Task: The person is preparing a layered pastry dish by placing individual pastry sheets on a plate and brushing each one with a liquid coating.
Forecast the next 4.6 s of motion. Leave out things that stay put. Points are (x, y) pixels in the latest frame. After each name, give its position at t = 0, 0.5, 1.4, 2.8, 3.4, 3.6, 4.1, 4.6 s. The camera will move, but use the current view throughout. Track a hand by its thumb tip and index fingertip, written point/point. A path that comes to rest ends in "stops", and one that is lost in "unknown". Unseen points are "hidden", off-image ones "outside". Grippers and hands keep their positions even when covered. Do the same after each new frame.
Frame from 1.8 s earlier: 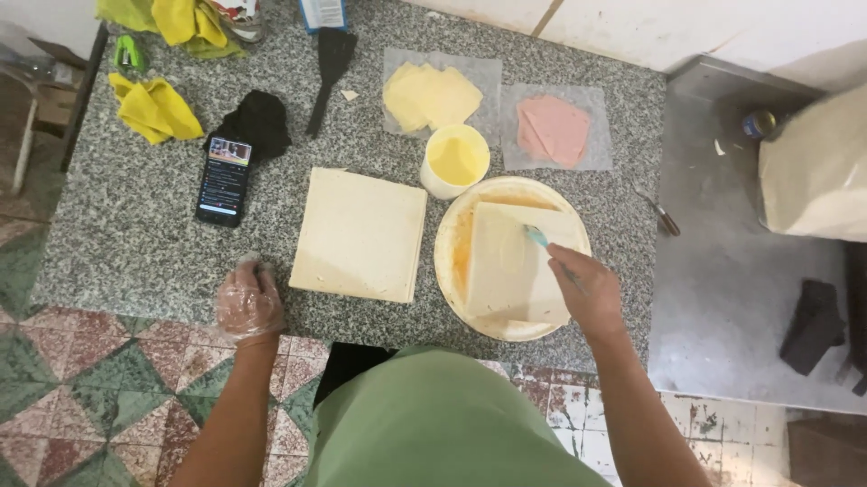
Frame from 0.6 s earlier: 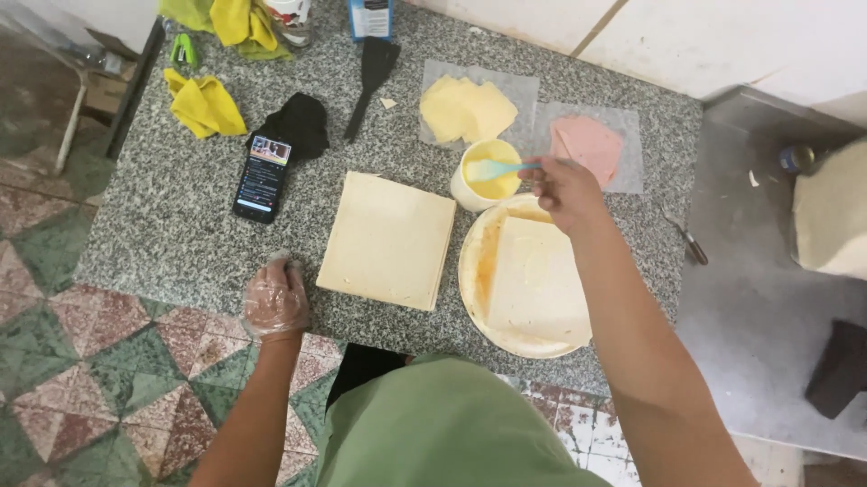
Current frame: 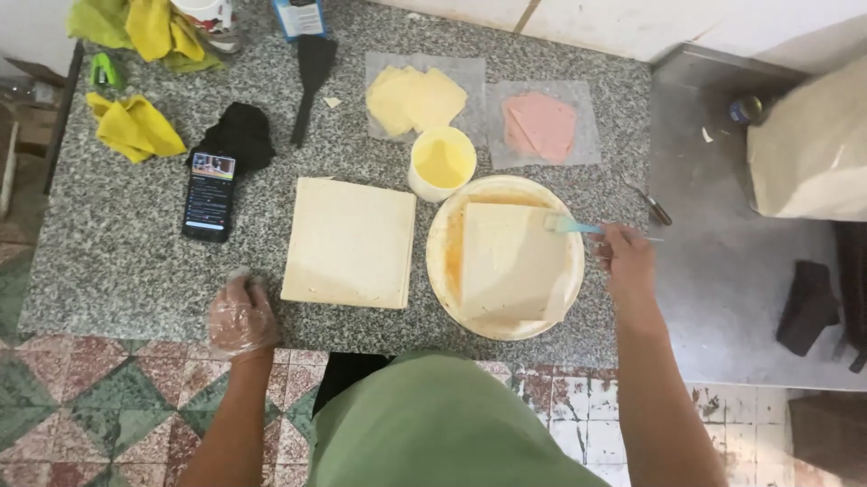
light blue pastry brush: (593, 229) (537, 250) (588, 246) (571, 240) (591, 216) (605, 217) (600, 229) (608, 238)
right hand: (606, 226)/(597, 226) (538, 264)/(537, 252) (599, 266)/(594, 253) (579, 259)/(571, 249) (607, 219)/(603, 213) (615, 220)/(610, 215) (614, 233)/(611, 229) (625, 245)/(624, 243)

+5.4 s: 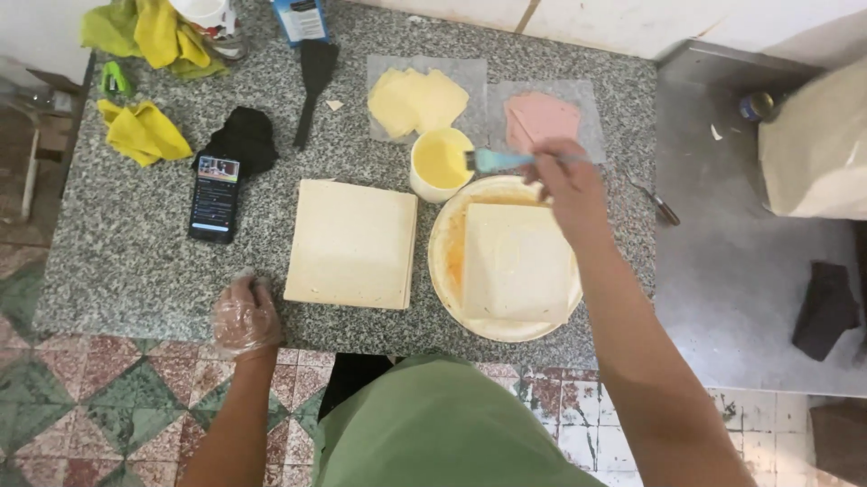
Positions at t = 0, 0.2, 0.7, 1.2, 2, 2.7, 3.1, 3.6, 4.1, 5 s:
light blue pastry brush: (524, 161) (458, 142) (463, 152) (536, 216) (494, 245) (502, 243) (504, 233) (508, 255) (482, 281) (497, 281)
right hand: (540, 158)/(536, 152) (462, 144)/(463, 141) (486, 136)/(486, 139) (560, 214)/(554, 216) (497, 266)/(500, 256) (508, 240)/(510, 237) (510, 243)/(508, 234) (518, 273)/(516, 270) (487, 298)/(488, 293) (509, 303)/(508, 293)

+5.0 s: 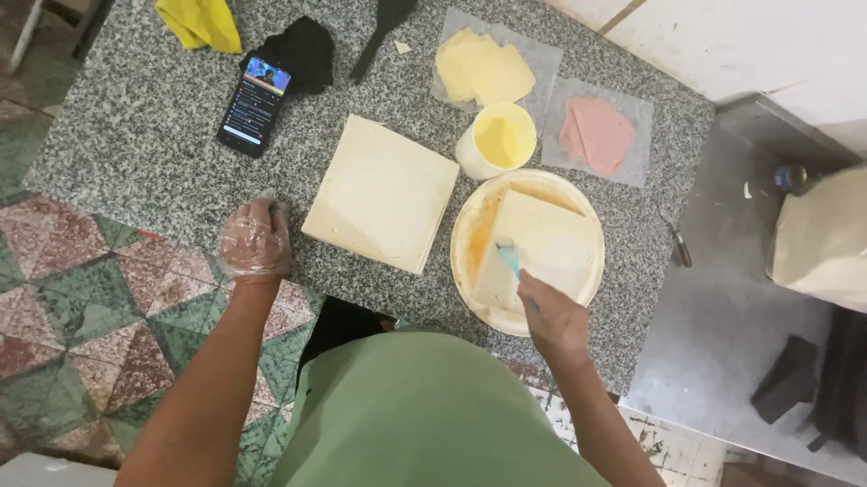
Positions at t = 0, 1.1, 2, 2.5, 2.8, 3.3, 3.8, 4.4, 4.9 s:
light blue pastry brush: (518, 271) (610, 158) (527, 135) (577, 227) (516, 295) (501, 321) (502, 311) (501, 314) (492, 342)
right hand: (524, 296)/(525, 286) (624, 165)/(614, 160) (556, 123)/(553, 126) (609, 227)/(602, 230) (521, 315)/(525, 307) (501, 350)/(501, 349) (503, 337)/(503, 331) (503, 337)/(502, 330) (495, 366)/(492, 357)

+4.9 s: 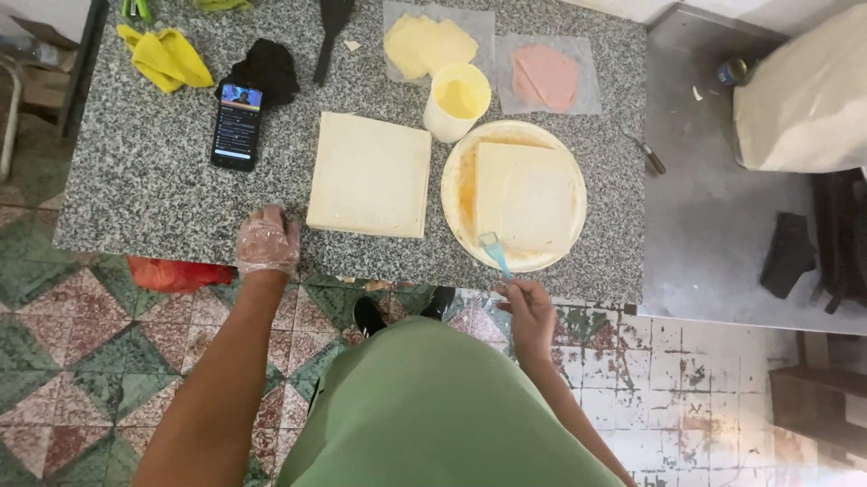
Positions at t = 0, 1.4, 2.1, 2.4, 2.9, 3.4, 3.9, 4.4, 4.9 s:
light blue pastry brush: (504, 268) (553, 226) (517, 171) (543, 230) (548, 247) (600, 220) (531, 81) (469, 89) (508, 92)
left hand: (293, 223)/(279, 219) (295, 224)/(277, 214) (298, 223)/(278, 212) (297, 223)/(279, 213) (295, 224)/(280, 213) (278, 203)/(276, 202) (289, 203)/(283, 201) stops
right hand: (512, 287)/(507, 282) (580, 246)/(574, 240) (534, 164)/(532, 165) (576, 229)/(567, 231) (575, 249)/(568, 250) (634, 231)/(632, 232) (547, 85)/(547, 79) (483, 78)/(479, 75) (538, 93)/(533, 92)

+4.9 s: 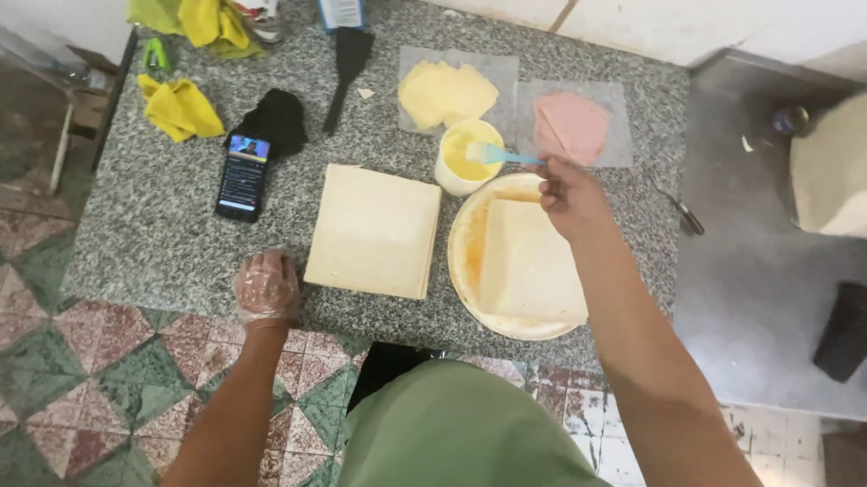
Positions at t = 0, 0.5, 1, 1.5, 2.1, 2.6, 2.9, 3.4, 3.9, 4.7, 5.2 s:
light blue pastry brush: (518, 158) (659, 244) (601, 281) (596, 281) (599, 278) (593, 309) (616, 288) (613, 306) (506, 149) (487, 156) (549, 167)
right hand: (550, 161)/(544, 158) (680, 252)/(682, 252) (609, 314)/(607, 294) (597, 313)/(597, 292) (600, 317)/(601, 293) (597, 350)/(593, 325) (614, 333)/(618, 308) (632, 334)/(623, 322) (518, 153)/(516, 146) (493, 144)/(495, 145) (581, 166)/(576, 167)

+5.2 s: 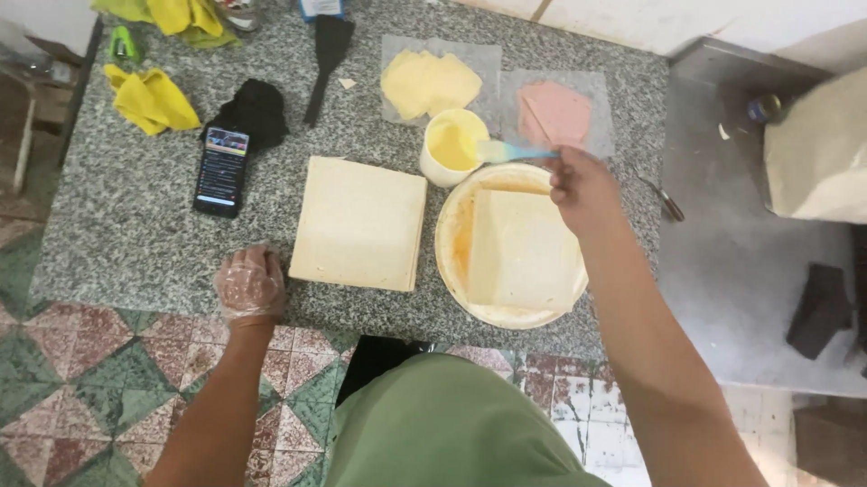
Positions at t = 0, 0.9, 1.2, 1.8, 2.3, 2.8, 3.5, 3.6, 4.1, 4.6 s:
light blue pastry brush: (531, 153) (582, 280) (569, 304) (622, 274) (591, 298) (567, 325) (584, 313) (583, 326) (591, 332) (593, 337)
right hand: (563, 151)/(558, 152) (585, 308)/(586, 292) (573, 341)/(571, 321) (634, 277)/(621, 278) (601, 312)/(597, 303) (566, 354)/(569, 335) (589, 340)/(588, 322) (589, 353)/(588, 333) (602, 344)/(598, 337) (606, 350)/(600, 341)

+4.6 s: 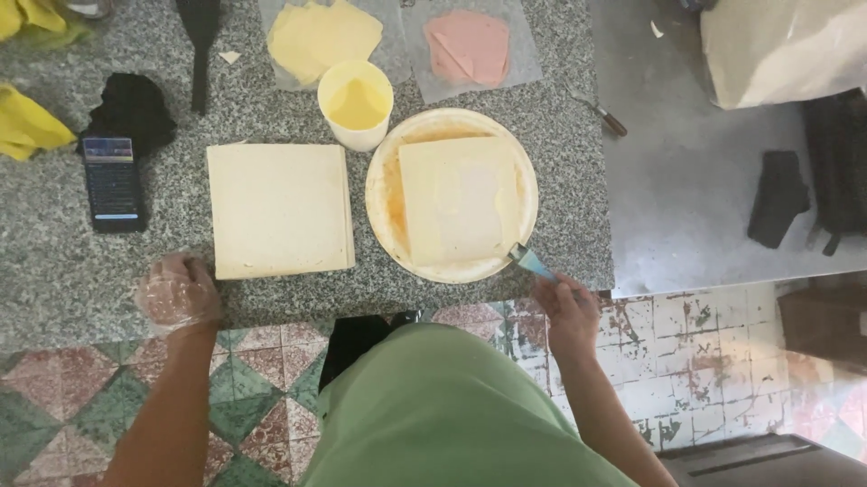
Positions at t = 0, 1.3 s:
light blue pastry brush: (547, 273) (559, 257)
right hand: (562, 284)/(555, 276) (579, 264)/(572, 261)

